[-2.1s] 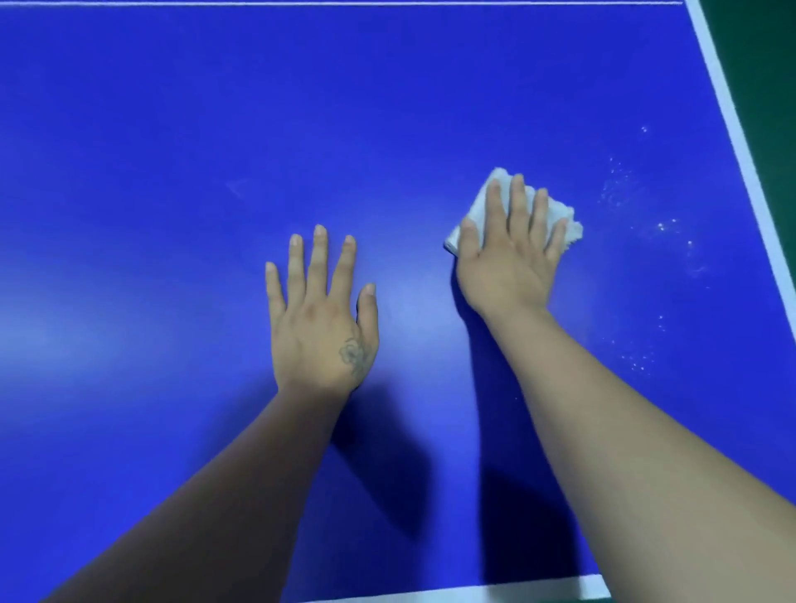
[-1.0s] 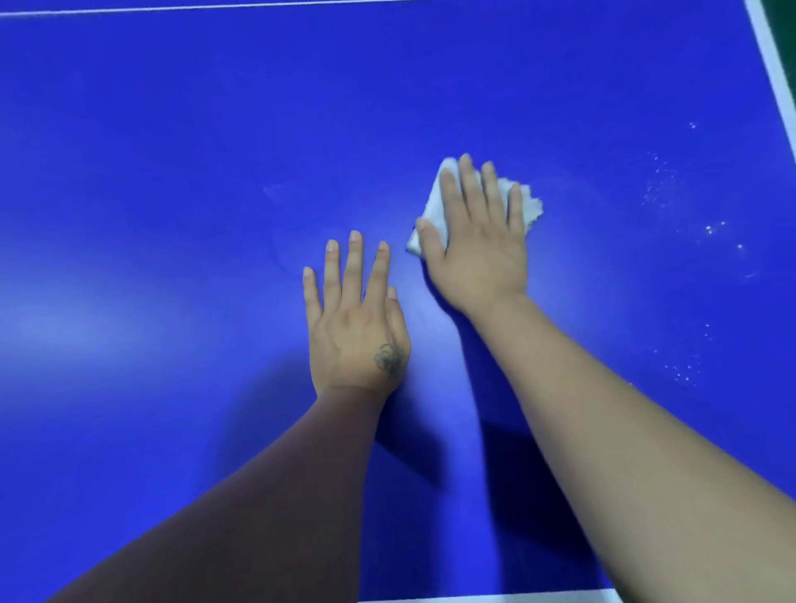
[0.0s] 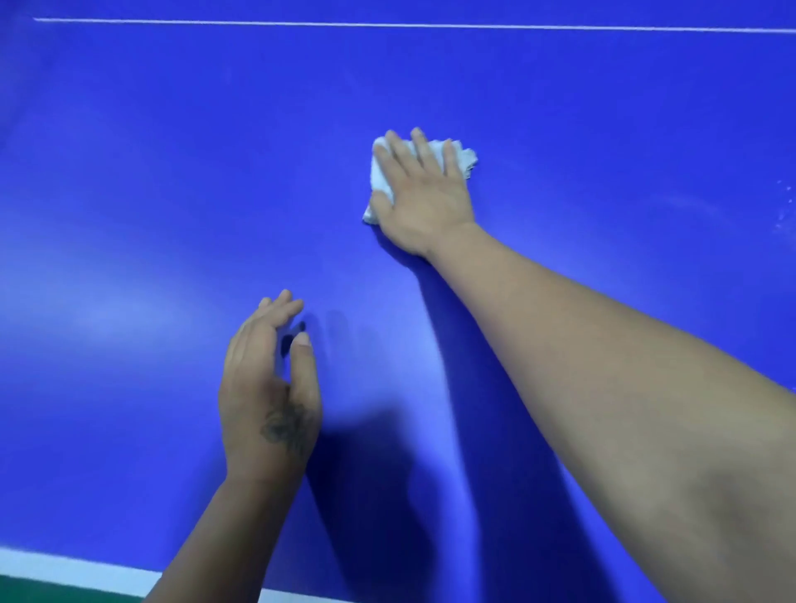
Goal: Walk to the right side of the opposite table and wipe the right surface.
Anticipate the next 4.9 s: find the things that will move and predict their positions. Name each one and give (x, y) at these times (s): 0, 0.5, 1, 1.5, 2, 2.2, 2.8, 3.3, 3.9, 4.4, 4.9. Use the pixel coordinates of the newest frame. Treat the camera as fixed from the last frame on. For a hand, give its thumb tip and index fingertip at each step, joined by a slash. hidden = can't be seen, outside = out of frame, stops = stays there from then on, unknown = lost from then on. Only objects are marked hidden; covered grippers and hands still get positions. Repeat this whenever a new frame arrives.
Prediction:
white cleaning cloth: (415, 178) (534, 413) (545, 324) outside (702, 430) (787, 480) (675, 297) (759, 240) (782, 348) outside outside
left hand: (293, 342)/(296, 309) (382, 350)/(387, 318) (476, 345)/(481, 314) (625, 337)/(602, 284) (597, 318)/(556, 270) (595, 317)/(554, 268) (580, 320)/(551, 271) (573, 328)/(550, 273) (595, 275)/(563, 236) (638, 202)/(594, 163) (633, 201)/(591, 162)
right hand: (383, 191)/(388, 146) (492, 436)/(499, 366) (502, 339)/(526, 278) (745, 537)/(790, 475) (655, 440)/(673, 375) (726, 492)/(750, 422) (633, 312)/(654, 254) (717, 240)/(749, 201) (732, 364)/(754, 302) (764, 155)/outside outside

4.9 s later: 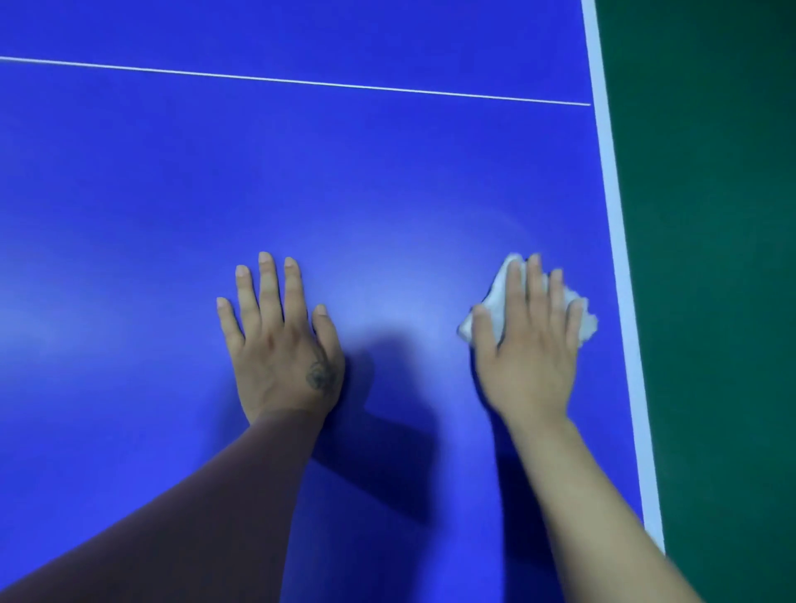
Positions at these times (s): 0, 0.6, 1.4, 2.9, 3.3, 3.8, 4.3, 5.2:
white cleaning cloth: (527, 310) (431, 264) (396, 163) (552, 232) (608, 435) (535, 442) (622, 485) (582, 589)
left hand: (313, 307)/(277, 260) (312, 310)/(279, 264) (313, 310)/(279, 266) (314, 306)/(278, 262) (331, 315)/(292, 267) (416, 483)/(386, 421) (409, 502)/(383, 440) (405, 508)/(385, 448)
right hand: (486, 310)/(521, 267) (394, 282)/(411, 228) (354, 177)/(369, 130) (510, 235)/(536, 189) (563, 444)/(586, 386) (490, 452)/(514, 390) (585, 483)/(620, 433) (535, 591)/(573, 531)

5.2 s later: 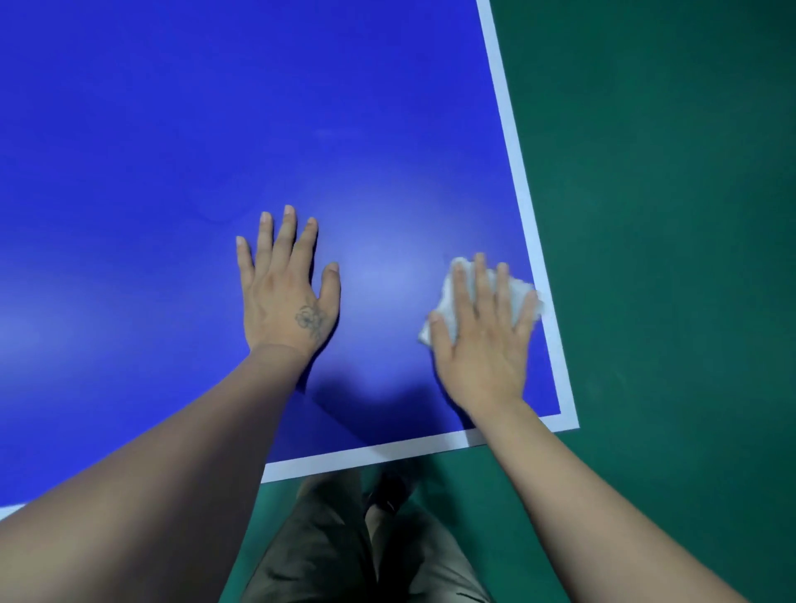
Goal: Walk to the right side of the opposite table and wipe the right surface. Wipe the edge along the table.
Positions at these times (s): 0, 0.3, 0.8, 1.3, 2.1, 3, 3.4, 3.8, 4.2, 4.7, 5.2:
white cleaning cloth: (479, 306) (439, 392) (444, 447) (332, 484) (344, 205) (194, 274) (290, 422) (474, 423) (553, 452) outside (711, 504)
left hand: (327, 261)/(305, 221) (320, 328)/(325, 305) (353, 512)/(363, 480) (328, 480)/(298, 442) (262, 205)/(261, 175) (108, 264)/(97, 237) (210, 386)/(210, 367) (349, 486)/(362, 479) (477, 540)/(474, 538) outside (628, 522)/(681, 457)
right hand: (443, 314)/(469, 267) (428, 409)/(407, 354) (450, 419)/(476, 417) (329, 475)/(365, 424) (341, 213)/(379, 178) (173, 323)/(168, 261) (280, 481)/(262, 408) (508, 479)/(459, 400) (588, 511)/(580, 426) outside (727, 581)/(774, 487)

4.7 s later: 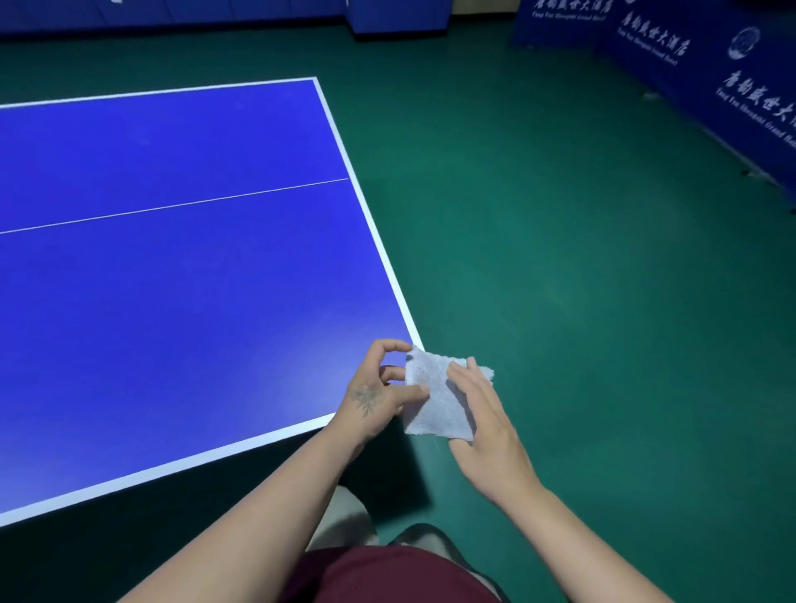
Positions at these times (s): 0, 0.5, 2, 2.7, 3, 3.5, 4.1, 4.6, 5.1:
white cleaning cloth: (442, 394) (447, 364) (416, 316) (403, 285) (406, 292) (387, 261) (388, 263) (382, 248) (364, 203)
left hand: (428, 391)/(411, 355) (419, 382)/(434, 349) (380, 287)/(369, 273) (377, 288)/(366, 275) (378, 288)/(366, 276) (375, 289)/(366, 277) (375, 289)/(367, 277) (347, 202)/(336, 201) (337, 177)/(327, 171)
right hand: (471, 437)/(449, 371) (461, 395)/(462, 347) (412, 315)/(412, 311) (400, 282)/(402, 280) (410, 282)/(404, 287) (385, 259)/(388, 246) (385, 259)/(382, 256) (380, 246)/(384, 240) (363, 198)/(362, 201)

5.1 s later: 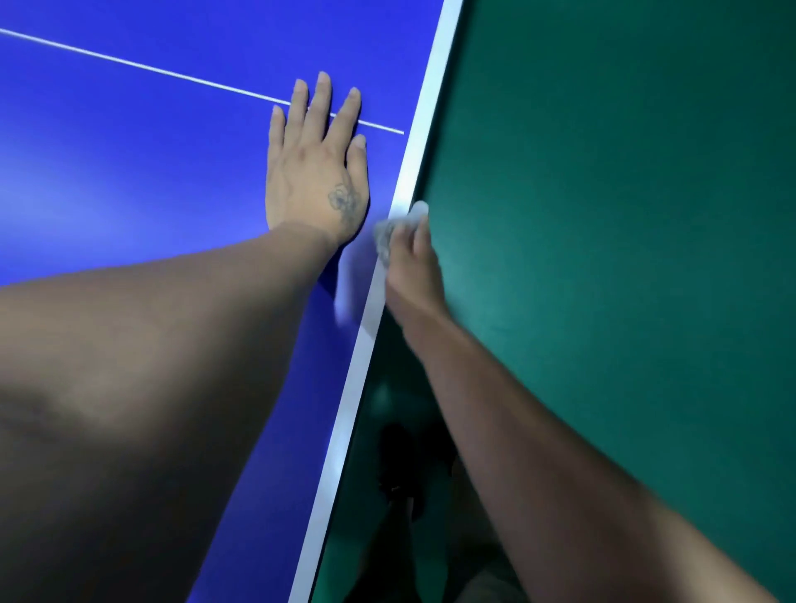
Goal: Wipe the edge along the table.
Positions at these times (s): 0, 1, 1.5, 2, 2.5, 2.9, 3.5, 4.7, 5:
white cleaning cloth: (400, 231) (440, 72) (420, 152) outside (454, 8) outside outside outside outside
left hand: (354, 133)/(348, 87) (348, 132)/(345, 89) (351, 131)/(344, 89) (346, 134)/(345, 88) outside outside outside outside outside
right hand: (402, 220)/(401, 219) (446, 63)/(429, 89) (416, 140)/(426, 132) outside/(450, 7) outside outside outside outside outside

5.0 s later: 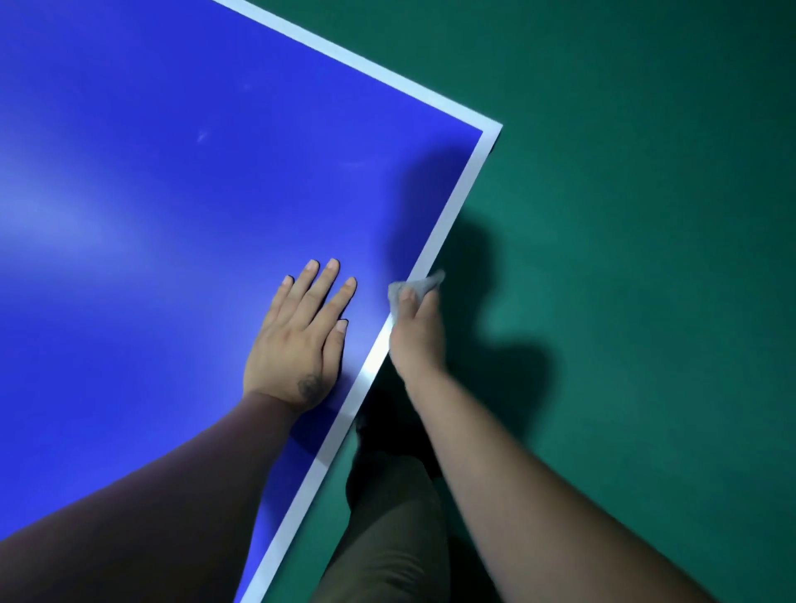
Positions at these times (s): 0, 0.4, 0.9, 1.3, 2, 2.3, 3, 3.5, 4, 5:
white cleaning cloth: (414, 291) (451, 209) (495, 150) (397, 137) (311, 80) (172, 94) (281, 83) (146, 203) (379, 210) (481, 152)
left hand: (336, 315)/(345, 275) (335, 316)/(344, 277) (333, 310)/(341, 275) (290, 199)/(255, 173) (257, 210)/(203, 198) (247, 212)/(198, 199) (199, 257)/(150, 250) (122, 337)/(83, 343) (255, 212)/(234, 191) (395, 108)/(338, 86)
right hand: (413, 289)/(420, 279) (454, 207)/(444, 216) (503, 150)/(488, 150) (416, 166)/(397, 112) (301, 98)/(294, 52) (159, 119)/(135, 72) (271, 101)/(255, 57) (129, 234)/(108, 184) (369, 236)/(354, 183) (482, 139)/(502, 137)

